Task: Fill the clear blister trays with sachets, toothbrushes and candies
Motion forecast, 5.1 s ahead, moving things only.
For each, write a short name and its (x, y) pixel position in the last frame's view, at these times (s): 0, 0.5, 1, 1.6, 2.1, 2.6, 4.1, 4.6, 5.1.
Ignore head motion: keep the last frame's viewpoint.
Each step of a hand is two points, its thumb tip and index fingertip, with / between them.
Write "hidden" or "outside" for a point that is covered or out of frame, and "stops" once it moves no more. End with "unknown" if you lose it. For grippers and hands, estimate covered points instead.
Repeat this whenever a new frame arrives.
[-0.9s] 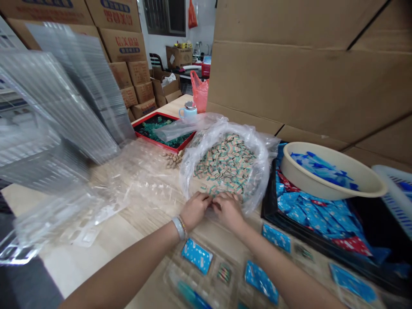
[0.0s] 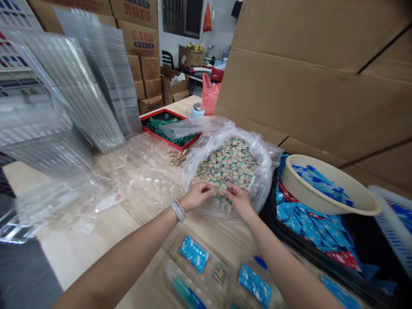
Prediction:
small beige and green wrapped candy: (213, 191) (214, 189) (215, 190) (203, 186) (203, 189) (205, 198) hidden hidden hidden
small beige and green wrapped candy: (223, 191) (223, 190) (222, 190) (213, 197) (213, 199) (214, 204) hidden hidden hidden
left hand: (213, 193)/(217, 192) (216, 191)/(218, 190) (218, 191)/(218, 191) (204, 187)/(206, 187) (204, 191)/(207, 189) (205, 200)/(209, 198) outside unknown
right hand: (222, 190)/(223, 189) (223, 190)/(224, 191) (221, 191)/(218, 187) (217, 201)/(210, 200) (216, 203)/(211, 200) (215, 206)/(211, 203) unknown

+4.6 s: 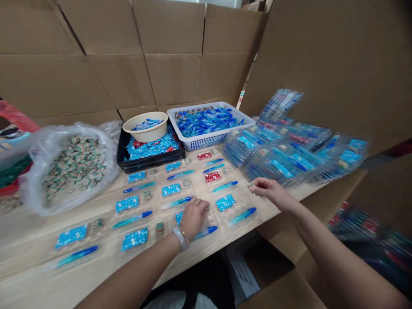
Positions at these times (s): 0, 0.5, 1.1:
small beige and green wrapped candy: (250, 185) (242, 189) (242, 192)
left hand: (208, 209)/(211, 209) (206, 211)/(210, 208) (235, 207)/(236, 199)
right hand: (250, 188)/(254, 190) (244, 192)/(242, 193) (247, 193)/(242, 191)

